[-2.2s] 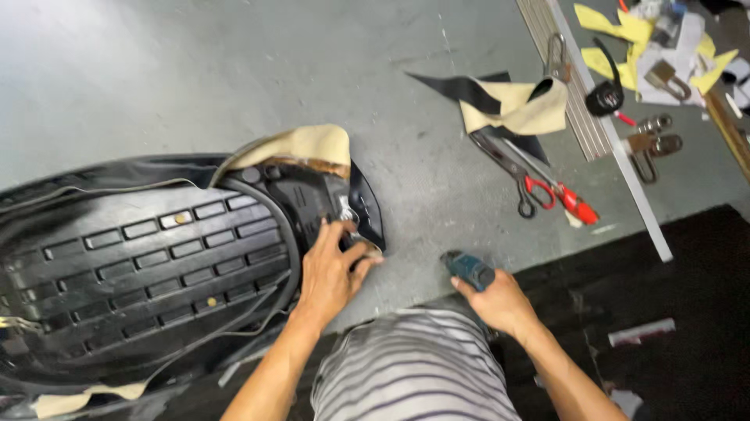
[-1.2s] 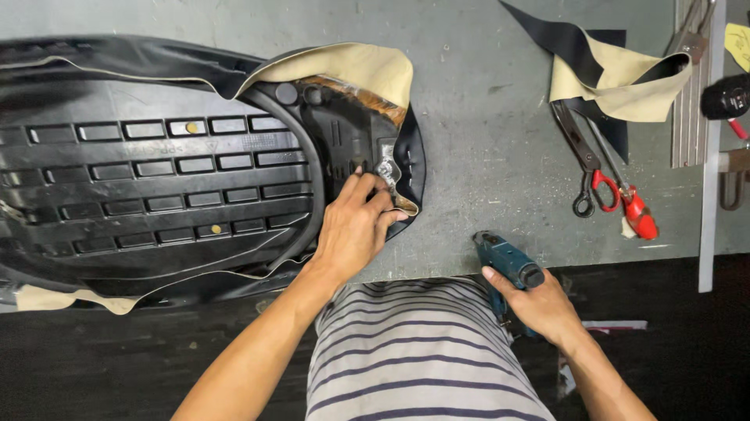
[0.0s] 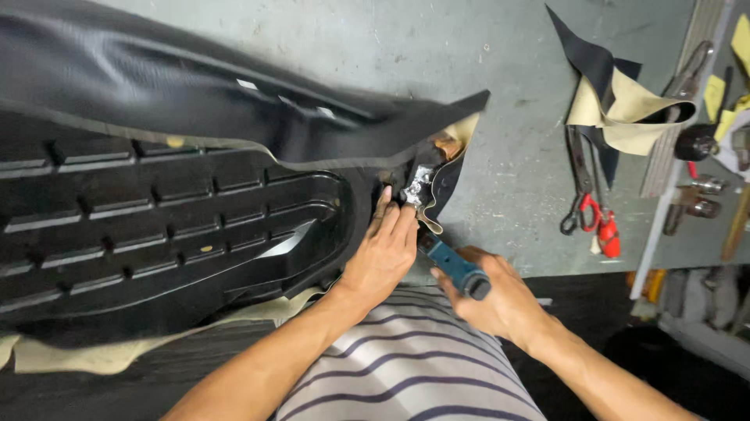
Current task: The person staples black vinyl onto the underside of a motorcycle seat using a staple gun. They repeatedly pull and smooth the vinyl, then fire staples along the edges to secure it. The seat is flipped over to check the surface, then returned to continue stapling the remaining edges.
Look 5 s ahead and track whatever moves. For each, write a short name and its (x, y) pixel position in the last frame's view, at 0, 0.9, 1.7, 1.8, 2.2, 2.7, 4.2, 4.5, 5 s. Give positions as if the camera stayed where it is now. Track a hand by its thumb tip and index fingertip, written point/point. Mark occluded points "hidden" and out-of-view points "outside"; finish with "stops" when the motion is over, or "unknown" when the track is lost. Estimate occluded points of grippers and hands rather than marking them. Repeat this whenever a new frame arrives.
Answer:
black motorcycle seat with vinyl cover: (199, 187) (176, 180) (193, 203) (193, 198) (163, 182) (172, 183) (196, 221) (151, 228) (151, 222)
blue staple gun: (455, 268) (475, 275) (492, 265) (491, 265) (484, 268) (464, 255) (505, 247) (496, 242) (495, 242)
left hand: (406, 241)/(404, 217) (404, 205)/(404, 195) (419, 218)/(416, 213) (414, 214)/(407, 210) (407, 211)/(398, 204) (409, 216)/(401, 208) (423, 207)/(414, 190) (422, 201)/(406, 190) (405, 194)/(391, 194)
right hand: (438, 276)/(449, 270) (454, 292)/(457, 274) (477, 281)/(486, 288) (476, 281)/(486, 282) (471, 285)/(483, 270) (472, 272)/(472, 229) (498, 265)/(504, 246) (488, 261)/(497, 242) (489, 259)/(496, 240)

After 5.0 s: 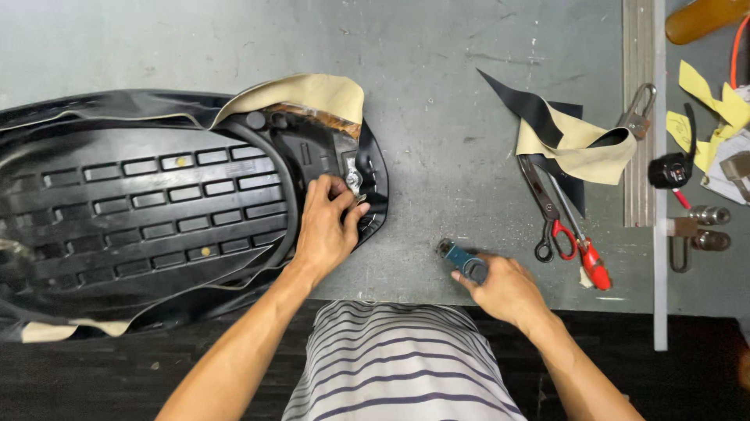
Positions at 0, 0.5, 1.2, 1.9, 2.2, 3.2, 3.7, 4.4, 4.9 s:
black motorcycle seat with vinyl cover: (178, 207) (189, 204) (228, 219) (209, 202) (190, 215) (195, 212) (200, 209) (212, 220) (228, 210)
blue staple gun: (464, 262) (439, 250) (418, 238) (422, 228) (466, 250) (456, 228) (446, 206) (416, 198) (415, 198)
left hand: (365, 208)/(354, 207) (364, 219)/(364, 208) (379, 231)/(378, 206) (371, 203)/(365, 195) (384, 206)/(371, 197) (390, 189)/(368, 198) (374, 191)/(366, 194) (370, 195)/(367, 190) (368, 198)/(362, 185)
right hand: (455, 276)/(468, 262) (459, 266)/(446, 231) (441, 265)/(432, 222) (440, 251)/(431, 221) (455, 264)/(466, 251) (454, 242)/(453, 224) (465, 219)/(442, 190) (434, 215)/(420, 183) (436, 214)/(426, 189)

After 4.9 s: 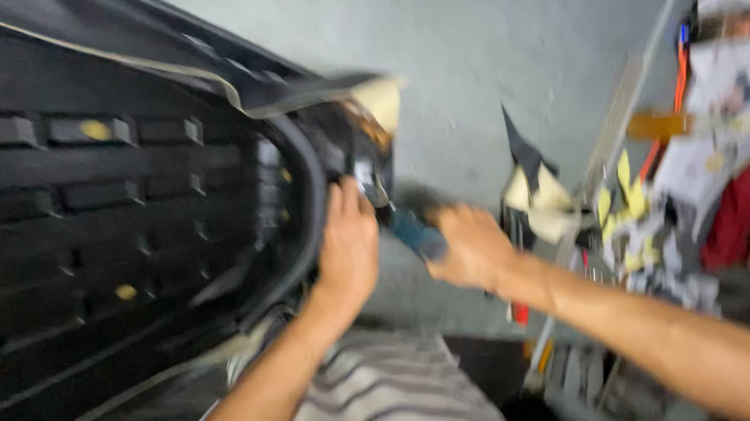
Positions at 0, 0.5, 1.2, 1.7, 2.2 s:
black motorcycle seat with vinyl cover: (158, 193) (108, 187) (114, 188) (85, 176) (62, 184)
blue staple gun: (414, 233) (463, 254) (419, 241) (400, 239) (452, 253)
left hand: (364, 221)/(360, 203) (374, 219)/(359, 203) (365, 212)/(353, 200) (350, 207)/(341, 193) (344, 194)/(337, 188)
right hand: (437, 260)/(428, 226) (449, 275)/(460, 258) (431, 268)/(424, 217) (417, 267)/(412, 228) (444, 276)/(461, 253)

